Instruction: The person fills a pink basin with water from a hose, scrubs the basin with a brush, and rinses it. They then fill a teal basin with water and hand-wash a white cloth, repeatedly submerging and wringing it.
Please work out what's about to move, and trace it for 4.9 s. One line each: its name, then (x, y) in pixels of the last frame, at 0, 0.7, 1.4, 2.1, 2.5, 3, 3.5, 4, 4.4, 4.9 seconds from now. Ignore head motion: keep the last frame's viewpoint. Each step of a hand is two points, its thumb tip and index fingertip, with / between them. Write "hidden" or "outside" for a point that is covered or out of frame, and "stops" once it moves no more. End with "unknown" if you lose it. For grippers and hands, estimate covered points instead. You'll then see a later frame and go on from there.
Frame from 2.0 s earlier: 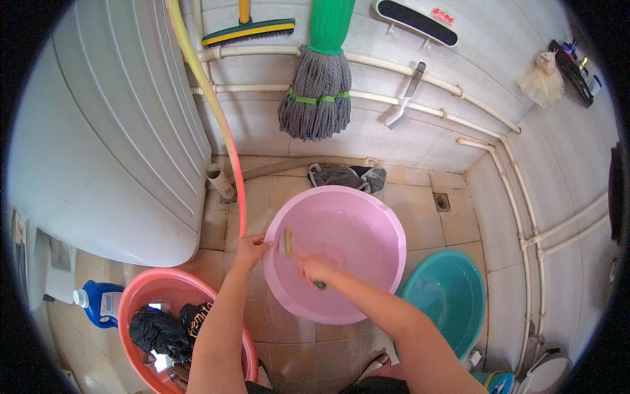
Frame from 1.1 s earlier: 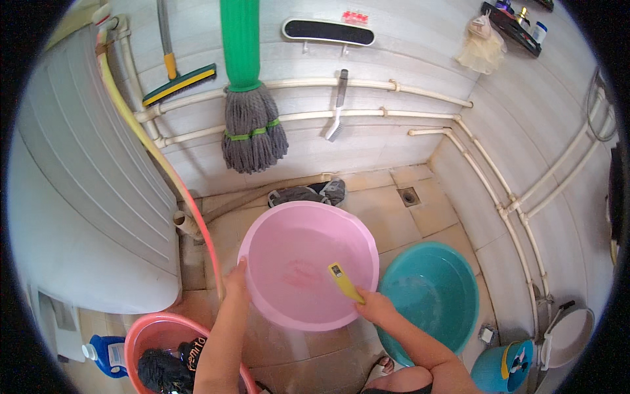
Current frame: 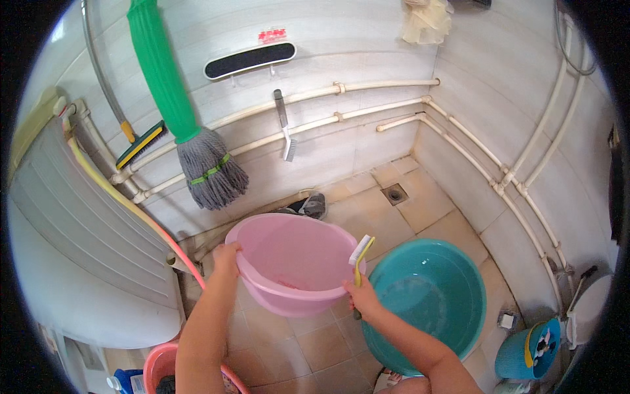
pink plastic basin: (294, 263) (291, 249) (281, 265) (275, 271) (281, 271) (276, 274) (276, 276) stops
yellow scrub brush: (357, 272) (348, 270) (302, 273) (309, 302) (278, 266) (293, 297) (275, 304) (256, 297) (282, 277) (270, 322)
left hand: (240, 247)/(236, 242) (241, 217)/(236, 214) (230, 258)/(224, 249) (228, 273)/(220, 263) (234, 270)/(225, 258) (228, 279)/(219, 268) (226, 284)/(217, 274) (225, 289)/(215, 278) (225, 290)/(215, 281) (228, 298)/(218, 287)
right hand: (344, 281)/(354, 269) (344, 281)/(345, 272) (302, 277)/(304, 273) (315, 306)/(312, 302) (284, 276)/(289, 278) (304, 302)/(309, 303) (287, 307)/(292, 307) (275, 304)/(274, 302) (287, 288)/(292, 287) (276, 322)/(276, 325)

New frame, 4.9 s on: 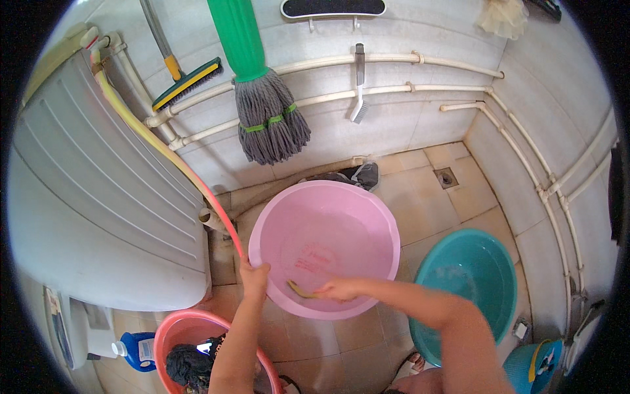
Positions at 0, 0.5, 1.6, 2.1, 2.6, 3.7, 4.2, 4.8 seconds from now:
pink plastic basin: (324, 249) (324, 250) (335, 242) (336, 242) (343, 240) (355, 211) (360, 190) (361, 186)
yellow scrub brush: (310, 295) (367, 230) (314, 201) (380, 280) (340, 223) (371, 212) (374, 212) (363, 217)
left hand: (268, 265)/(257, 252) (270, 266)/(258, 255) (289, 253)/(276, 243) (286, 256)/(275, 246) (293, 252)/(280, 241) (341, 179)/(330, 168) (353, 205)/(355, 189) (338, 236)/(344, 221)
right hand: (317, 296)/(315, 298) (374, 239)/(376, 239) (325, 205)/(329, 204) (382, 286)/(386, 283) (339, 238)/(342, 227) (370, 228)/(370, 216) (373, 227)/(374, 219) (365, 232)/(365, 224)

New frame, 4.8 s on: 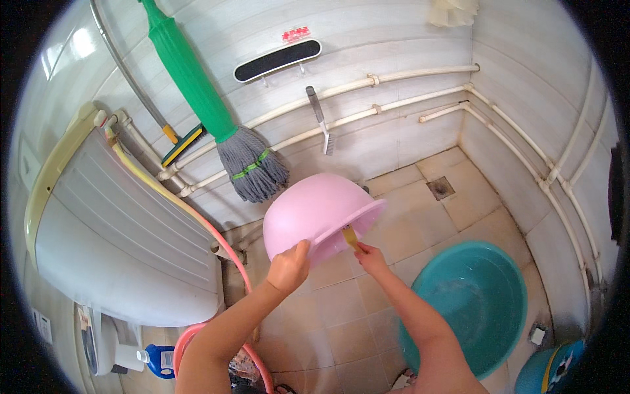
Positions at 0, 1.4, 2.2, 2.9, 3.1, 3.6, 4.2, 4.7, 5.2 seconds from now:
pink plastic basin: (320, 215) (284, 264) (289, 263) (258, 266) (256, 267) (256, 268) (264, 260) (260, 256) (249, 254)
yellow scrub brush: (352, 239) (332, 245) (325, 257) (281, 272) (285, 268) (305, 243) (300, 237) (301, 240) (329, 220)
yellow and pink hose: (199, 218) (199, 218) (204, 216) (215, 185) (207, 198) (215, 211) stops
left hand: (304, 258)/(306, 245) (253, 290)/(244, 286) (271, 307)/(266, 307) (252, 279)/(250, 279) (276, 284)/(276, 283) (319, 292)/(319, 287) (307, 297)/(310, 303) (278, 299)/(287, 307) (270, 290)/(274, 296)
right hand: (354, 253)/(356, 245) (353, 251)/(352, 245) (354, 256)/(360, 255) (314, 269)/(318, 270) (319, 261)/(320, 264) (349, 242)/(347, 248) (336, 244)/(333, 248) (341, 245)/(336, 248) (364, 222)/(366, 216)

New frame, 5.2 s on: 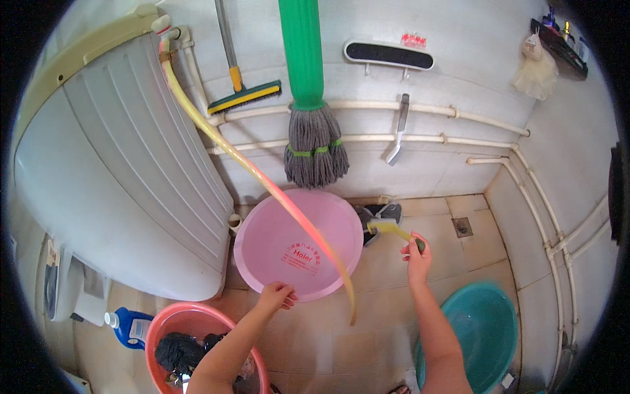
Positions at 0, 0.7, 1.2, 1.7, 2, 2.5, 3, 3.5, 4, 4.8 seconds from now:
yellow scrub brush: (395, 230) (374, 206) (349, 196) (383, 121) (375, 104) (376, 108) (367, 108) stops
left hand: (291, 284)/(293, 292) (385, 228)/(378, 220) (362, 195)/(354, 196) (292, 176)/(274, 136) (283, 172)/(262, 129) (285, 182)/(268, 139) (269, 211)/(257, 179) (239, 301)/(234, 285) (226, 321)/(226, 310) (293, 307)/(297, 295)
right hand: (412, 240)/(412, 234) (363, 212)/(379, 208) (350, 225)/(353, 217) (380, 136)/(385, 141) (373, 112)/(379, 118) (373, 113)/(378, 121) (367, 171)/(372, 163) (346, 282)/(351, 272) (352, 276)/(357, 262) (342, 296)/(346, 288)

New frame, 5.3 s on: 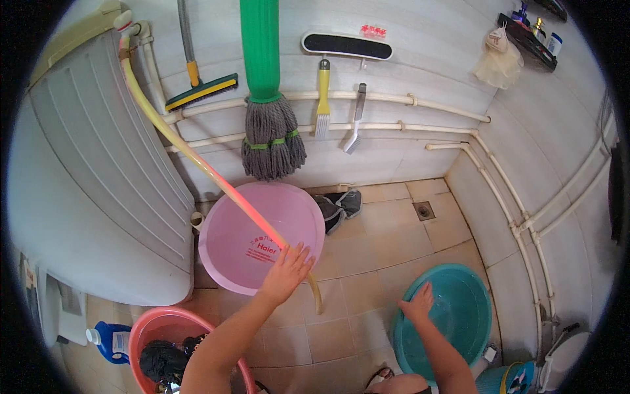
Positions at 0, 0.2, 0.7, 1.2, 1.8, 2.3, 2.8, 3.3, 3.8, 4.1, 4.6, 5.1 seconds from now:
yellow and pink hose: (224, 186) (218, 193) (185, 220) (191, 224) (228, 190) (217, 174) stops
teal plastic basin: (443, 323) (441, 320) (408, 280) (378, 265) stops
white tap knob: (123, 20) (123, 20) (123, 20) (123, 20) (123, 20) (123, 20) (123, 20) (123, 20) (123, 20) (130, 32) stops
left hand: (304, 273)/(311, 259) (297, 270)/(295, 263) (276, 261)/(269, 252) (292, 267)/(285, 257) (308, 253)/(306, 235) (297, 262)/(302, 229) (255, 265)/(246, 227) (172, 272)/(158, 224) (85, 159)/(99, 125) (57, 74)/(73, 50) unknown
right hand: (398, 302)/(428, 282) (386, 313)/(401, 303) (355, 322)/(359, 298) (329, 320)/(330, 296) (326, 323)/(330, 298) (346, 291)/(352, 274) (322, 269)/(327, 246) (237, 240)/(251, 217) (118, 40)/(146, 24) (126, 47)/(150, 35) (125, 54)/(142, 43) (127, 48)/(138, 44)

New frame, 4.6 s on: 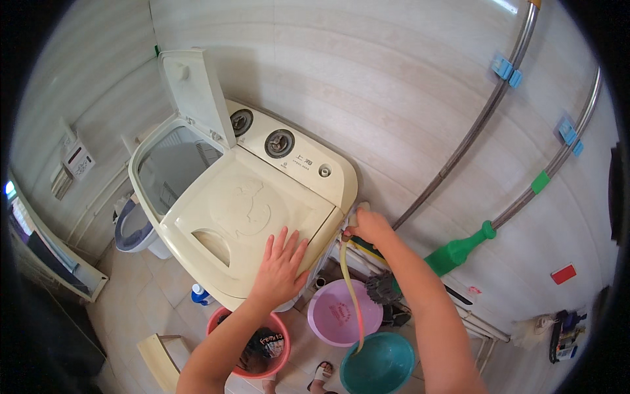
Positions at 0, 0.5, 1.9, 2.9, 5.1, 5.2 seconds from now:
white tap knob: (354, 219) (356, 221) (357, 225) (358, 223) (346, 206) (346, 206)
left hand: (308, 272)/(306, 241) (307, 273)/(307, 241) (312, 272)/(309, 241) (311, 271)/(308, 240) outside/(323, 392) outside/(322, 391)
right hand: (348, 232)/(362, 219) (352, 234)/(359, 219) (355, 237)/(356, 223) (351, 230)/(360, 217) (415, 379)/(415, 371) (413, 378)/(413, 370)

